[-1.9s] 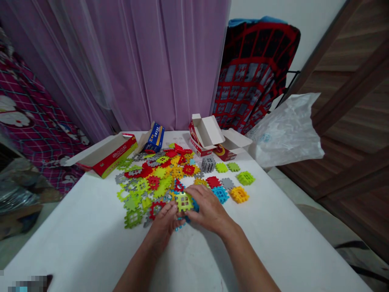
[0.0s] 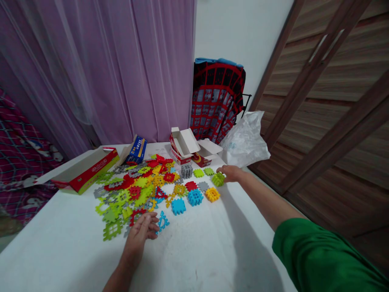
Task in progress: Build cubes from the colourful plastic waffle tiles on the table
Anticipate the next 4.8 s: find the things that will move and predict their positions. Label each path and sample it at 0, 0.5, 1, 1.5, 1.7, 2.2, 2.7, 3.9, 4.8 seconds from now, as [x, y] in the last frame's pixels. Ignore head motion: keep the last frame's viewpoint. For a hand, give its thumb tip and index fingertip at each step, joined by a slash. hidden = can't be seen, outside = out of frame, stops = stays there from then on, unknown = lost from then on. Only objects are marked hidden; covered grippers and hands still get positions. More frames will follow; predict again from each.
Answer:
lime green window tile: hidden hidden hidden hidden hidden hidden [155, 206] [157, 206] [157, 219]
left hand: [152, 215]/[156, 215] [155, 216]/[156, 216] [154, 215]/[155, 215] [140, 217]/[142, 218] [120, 207]/[123, 200] [129, 202]/[125, 193] [154, 204]/[155, 200] [150, 206]/[153, 209] [151, 212]/[153, 213]
right hand: [225, 181]/[217, 174] [225, 183]/[216, 175] [224, 175]/[217, 167] [166, 200]/[159, 200] [165, 203]/[159, 202] [166, 203]/[159, 204] [161, 204]/[158, 201] [165, 203]/[162, 196] [165, 222]/[161, 208]

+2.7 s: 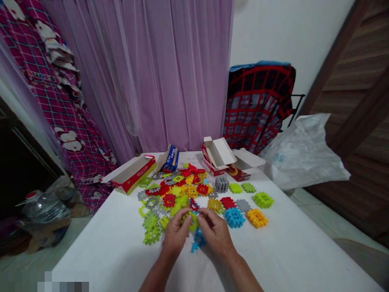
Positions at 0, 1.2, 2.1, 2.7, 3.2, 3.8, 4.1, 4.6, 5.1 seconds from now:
lime green window tile: [191, 219] [193, 219] [194, 234] [195, 229] [195, 237] [194, 235] [195, 233] [199, 233] [272, 189]
left hand: [191, 217]/[191, 212] [187, 217]/[188, 221] [188, 224]/[188, 226] [192, 228]/[190, 225] [188, 227]/[188, 228] [187, 226]/[188, 225] [188, 228]/[190, 226] [195, 233]/[195, 239] [193, 232]/[195, 234]
right hand: [198, 218]/[195, 213] [202, 217]/[198, 209] [203, 240]/[198, 223] [199, 227]/[197, 229] [212, 208]/[207, 185] [197, 248]/[190, 222] [197, 246]/[189, 220] [203, 244]/[194, 223] [274, 198]/[264, 183]

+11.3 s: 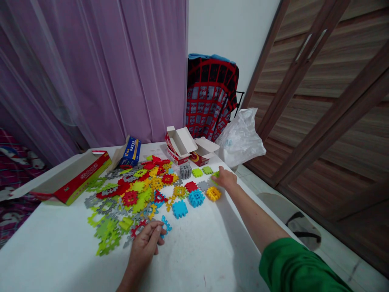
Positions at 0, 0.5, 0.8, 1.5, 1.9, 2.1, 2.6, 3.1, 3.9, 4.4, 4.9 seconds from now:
solid lime green square tile: hidden hidden hidden hidden hidden hidden hidden hidden hidden [155, 207] [172, 216]
left hand: [160, 226]/[162, 225] [162, 226]/[162, 225] [161, 226]/[162, 225] [160, 224]/[162, 224] [150, 232]/[154, 233] [133, 235]/[136, 233] [110, 234]/[103, 226] [103, 233]/[107, 229] [132, 204]/[131, 197] [153, 207]/[150, 202] [170, 216]/[166, 207]
right hand: [212, 176]/[219, 169] [216, 181]/[223, 170] [217, 180]/[223, 170] [240, 178]/[239, 174] [238, 190]/[236, 187] [234, 190]/[234, 187] [230, 192]/[230, 187] [230, 192]/[229, 188] [229, 190]/[228, 186] [229, 188]/[228, 187] [184, 219]/[176, 203]

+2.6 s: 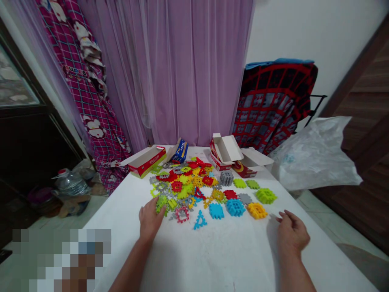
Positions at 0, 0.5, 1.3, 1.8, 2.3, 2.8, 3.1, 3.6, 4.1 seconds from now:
solid lime green square tile: hidden hidden hidden [196, 197] [210, 211] [228, 207] [243, 181] [239, 181] [238, 181]
left hand: [162, 205]/[158, 198] [159, 202]/[161, 201] [178, 190]/[178, 185] [195, 197]/[192, 193] [207, 210]/[204, 202] [208, 210]/[204, 199] [191, 220]/[192, 210] [190, 219]/[190, 208] [190, 218]/[189, 207]
right hand: [282, 214]/[282, 209] [281, 214]/[281, 210] [280, 212]/[280, 208] [280, 209]/[279, 208] [221, 217]/[215, 200] [233, 216]/[224, 199] [252, 187]/[243, 175] [246, 186]/[237, 178] [244, 187]/[236, 178]

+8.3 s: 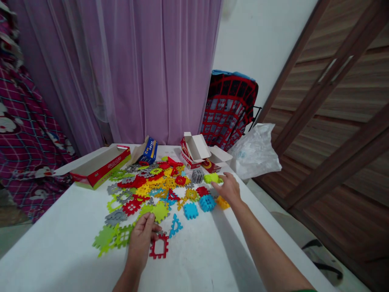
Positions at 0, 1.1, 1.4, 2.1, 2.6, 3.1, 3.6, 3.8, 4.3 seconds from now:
solid lime green square tile: [160, 212] [161, 212] [162, 213] [161, 213] [161, 214] [162, 212] [164, 215] [165, 217] [211, 177]
left hand: [155, 214]/[153, 216] [156, 214]/[154, 217] [157, 214]/[154, 218] [157, 214]/[154, 217] [157, 214]/[155, 218] [158, 215]/[156, 218] [161, 215]/[158, 219] [163, 216]/[162, 220] [153, 214]/[157, 214]
right hand: [212, 182]/[216, 178] [207, 178]/[214, 178] [207, 178]/[214, 178] [207, 178]/[214, 178] [225, 170]/[220, 167] [221, 168]/[219, 169] [174, 228]/[167, 203] [168, 230]/[162, 208] [210, 186]/[207, 173]

